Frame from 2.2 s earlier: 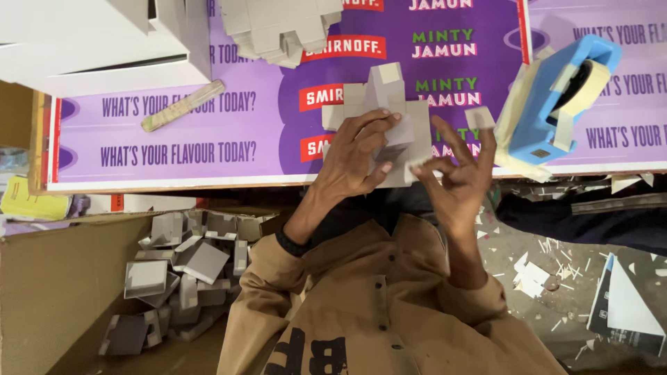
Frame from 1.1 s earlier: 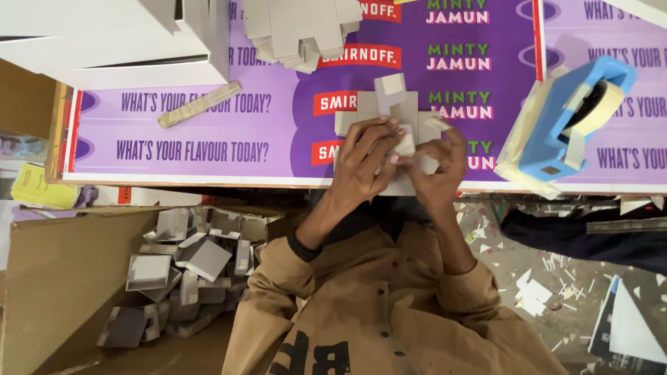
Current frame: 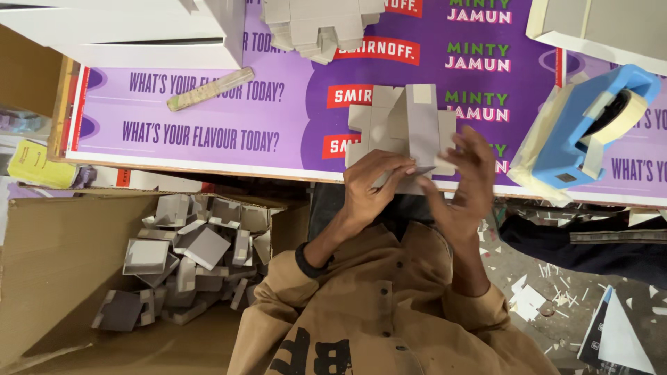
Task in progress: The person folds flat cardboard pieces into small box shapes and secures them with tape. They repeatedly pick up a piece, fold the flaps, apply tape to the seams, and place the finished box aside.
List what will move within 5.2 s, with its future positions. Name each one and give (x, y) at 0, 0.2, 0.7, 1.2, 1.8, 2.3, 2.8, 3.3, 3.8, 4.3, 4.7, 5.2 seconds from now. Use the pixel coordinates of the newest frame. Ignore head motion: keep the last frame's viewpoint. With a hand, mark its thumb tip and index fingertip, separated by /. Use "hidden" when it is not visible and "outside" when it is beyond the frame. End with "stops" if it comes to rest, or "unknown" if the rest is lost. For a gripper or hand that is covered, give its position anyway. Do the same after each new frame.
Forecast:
small grey cardboard box: (419, 127) (420, 129) (422, 127) (422, 128) (444, 133) (192, 236) stops
small grey cardboard box: (384, 130) (384, 130) (384, 130) (384, 130) (384, 130) (401, 147) (414, 139) (405, 162) (437, 192) (457, 205) (461, 212) (440, 185)
left hand: (408, 166)/(408, 157) (409, 166)/(412, 159) (417, 184)/(417, 165) (431, 176)/(434, 162) (383, 171)/(373, 132) (371, 171)/(367, 144) (372, 171)/(343, 116) (366, 160)/(362, 151) (385, 169)/(314, 140) (419, 185)/(420, 161) (420, 202)/(420, 172) (391, 163)/(397, 134)
right hand: (423, 181)/(446, 161) (434, 176)/(438, 168) (426, 166)/(461, 129) (420, 170)/(434, 148) (478, 148)/(496, 125) (303, 263)/(305, 215) (441, 154)/(483, 130) (445, 192)/(438, 159) (453, 196)/(451, 185) (514, 195)/(476, 184) (503, 197)/(495, 168) (484, 201)/(464, 169)

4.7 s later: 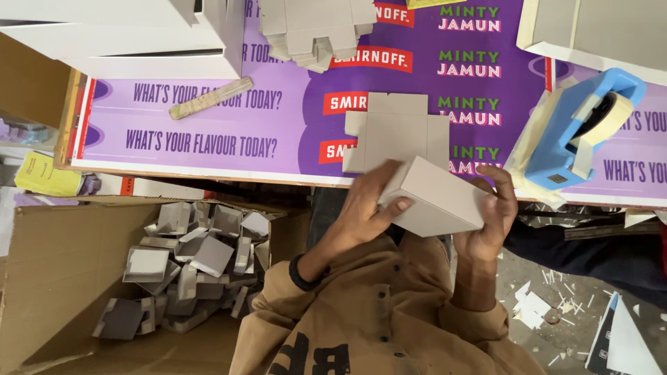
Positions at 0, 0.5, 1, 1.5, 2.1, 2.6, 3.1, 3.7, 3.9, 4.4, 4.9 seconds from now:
small grey cardboard box: (435, 198) (419, 175) (411, 115) (414, 108) (419, 108) (461, 98) (483, 106) (484, 99) (479, 101) (454, 100) (414, 103)
piece of masking tape: hidden hidden hidden hidden hidden hidden (593, 169) (648, 156) (666, 156) outside (496, 108)
piece of masking tape: hidden hidden hidden hidden hidden hidden hidden hidden (583, 165) (573, 199) (419, 151)
left hand: (410, 200)/(410, 172) (383, 164)/(388, 136) (415, 159)/(425, 136) (412, 159)/(422, 139) (414, 158)/(423, 139) (416, 155)/(423, 139) (415, 157)/(423, 142) (411, 158)/(421, 143) (409, 159)/(419, 143) (412, 161)/(418, 141) (406, 171)/(394, 151)
right hand: (491, 195)/(483, 167) (474, 200)/(454, 170) (429, 152)/(423, 141) (420, 155)/(438, 147) (424, 158)/(438, 150) (601, 189)/(625, 179) (595, 167)/(595, 173) (604, 179)/(642, 170) (590, 166)/outside (574, 213)/outside (416, 151)/(496, 113)

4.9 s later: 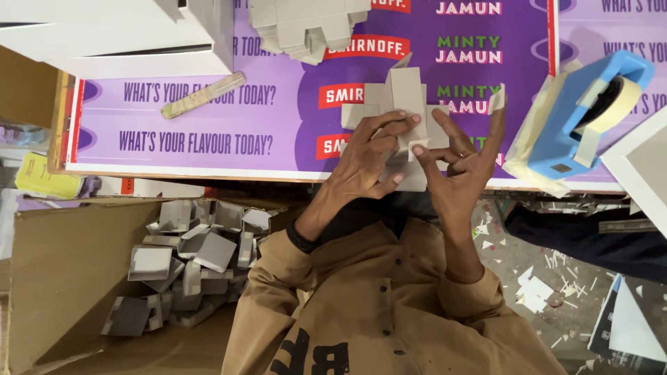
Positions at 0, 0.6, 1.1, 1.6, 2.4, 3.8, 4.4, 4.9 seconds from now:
small grey cardboard box: (406, 108) (403, 110) (358, 118) (397, 115) (404, 118) (407, 122) (379, 147) (409, 115)
piece of masking tape: (497, 100) (451, 119) (432, 117) (437, 137) (446, 177) hidden hidden hidden
left hand: (404, 169)/(392, 150) (399, 154)/(408, 121) (365, 149)/(346, 129) (374, 166)/(374, 148) (400, 167)/(401, 155) (405, 178)/(402, 147) (399, 164)/(380, 115) (411, 160)/(418, 137)
right hand: (415, 148)/(497, 105) (412, 149)/(457, 116) (387, 162)/(436, 112) (385, 160)/(439, 123) (447, 167)/(454, 162) (407, 168)/(429, 145) (431, 174)/(451, 147) (424, 150)/(417, 151)

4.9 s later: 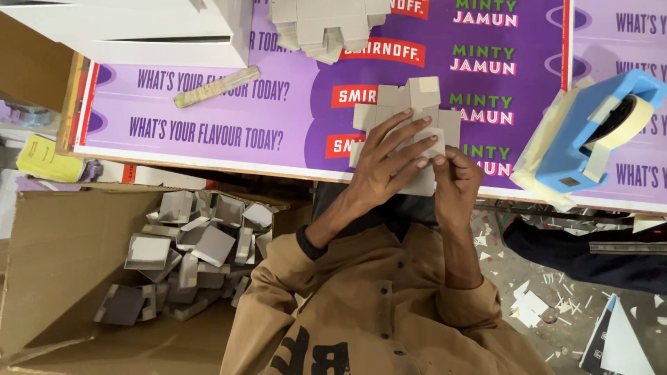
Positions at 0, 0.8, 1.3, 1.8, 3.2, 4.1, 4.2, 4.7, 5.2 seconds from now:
small grey cardboard box: (425, 120) (421, 120) (411, 125) (411, 121) (420, 122) (423, 119) (425, 114) (378, 124) (410, 123)
piece of masking tape: hidden hidden hidden (597, 169) (661, 237) (459, 135) (473, 129) (456, 127) (436, 141)
left hand: (425, 164)/(433, 141) (428, 162)/(431, 149) (424, 164)/(427, 154) (422, 163)/(426, 153) (419, 159)/(426, 148) (424, 161)/(428, 132) (422, 159)/(427, 132) (394, 154)/(376, 145) (405, 167)/(403, 150)
right hand: (437, 155)/(430, 155) (433, 162)/(438, 155) (500, 186)/(529, 165) (596, 172)/(598, 173) (528, 211)/(658, 231) (425, 165)/(460, 134) (430, 159)/(474, 128) (407, 172)/(461, 128) (412, 168)/(442, 130)

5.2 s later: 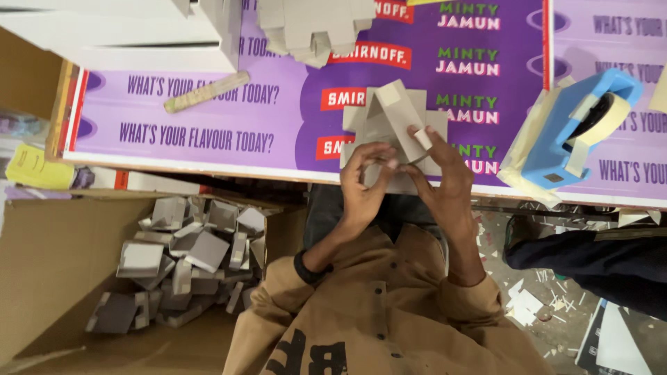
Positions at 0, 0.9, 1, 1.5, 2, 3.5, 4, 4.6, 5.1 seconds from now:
small grey cardboard box: (398, 123) (408, 131) (408, 130) (408, 130) (417, 130) (180, 280) stops
small grey cardboard box: (367, 127) (367, 127) (367, 127) (367, 127) (367, 127) (415, 180) (425, 170) (426, 142) (413, 114)
piece of masking tape: (423, 139) (423, 160) (416, 161) hidden hidden hidden hidden hidden hidden
left hand: (395, 165)/(393, 149) (404, 174)/(402, 160) (406, 176)/(403, 164) (415, 166)/(416, 153) (387, 176)/(374, 139) (385, 171)/(384, 164) (378, 163)/(338, 133) (421, 170)/(409, 124) (413, 160)/(420, 144)
right hand: (402, 165)/(428, 128) (423, 166)/(454, 137) (416, 159)/(441, 125) (408, 163)/(426, 142) (422, 155)/(442, 126) (441, 178)/(418, 164) (443, 205)/(441, 203) (440, 165)/(444, 139) (417, 157)/(418, 155)

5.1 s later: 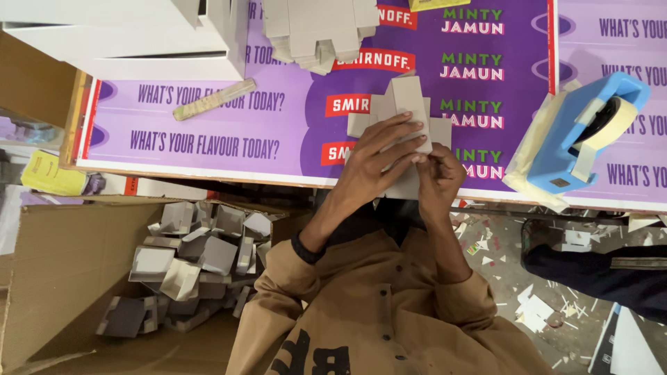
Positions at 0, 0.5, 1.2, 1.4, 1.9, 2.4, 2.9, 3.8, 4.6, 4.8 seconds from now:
piece of masking tape: hidden hidden hidden hidden (605, 169) (661, 176) outside (650, 208) (519, 166) (487, 156)
piece of masking tape: hidden hidden hidden hidden hidden hidden (589, 172) (567, 194) (531, 212) (454, 198)
left hand: (414, 161)/(421, 144) (413, 161)/(419, 143) (416, 160)/(424, 146) (416, 162)/(424, 147) (413, 163)/(420, 149) (410, 164)/(418, 152) (406, 165)/(414, 152) (405, 165)/(414, 153) (408, 167)/(417, 150) (403, 165)/(403, 149)
right hand: (419, 157)/(420, 155) (419, 157)/(431, 150) (453, 166)/(467, 151) (598, 189)/(602, 183) (602, 172)/(603, 183) (603, 194)/(652, 183) (588, 186)/outside (561, 202)/(658, 211) (531, 215)/(603, 194) (451, 199)/(505, 158)

